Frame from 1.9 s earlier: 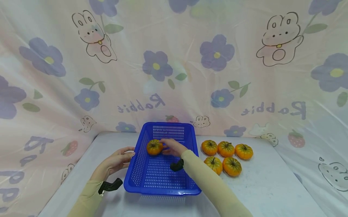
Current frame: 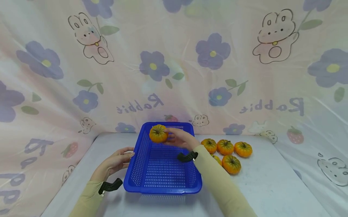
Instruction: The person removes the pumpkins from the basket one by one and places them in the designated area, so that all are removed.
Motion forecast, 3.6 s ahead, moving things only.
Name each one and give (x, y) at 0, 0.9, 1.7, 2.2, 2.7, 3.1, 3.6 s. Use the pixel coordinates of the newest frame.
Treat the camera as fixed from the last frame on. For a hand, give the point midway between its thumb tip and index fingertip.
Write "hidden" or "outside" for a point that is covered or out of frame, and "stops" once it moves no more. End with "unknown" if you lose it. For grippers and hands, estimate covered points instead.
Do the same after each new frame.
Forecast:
small orange pumpkin: (158, 134) (191, 133) (219, 142) (236, 154) (249, 161) (253, 163) (251, 166)
right hand: (165, 130) (198, 129) (227, 138) (247, 149) (261, 158) (264, 160) (264, 162)

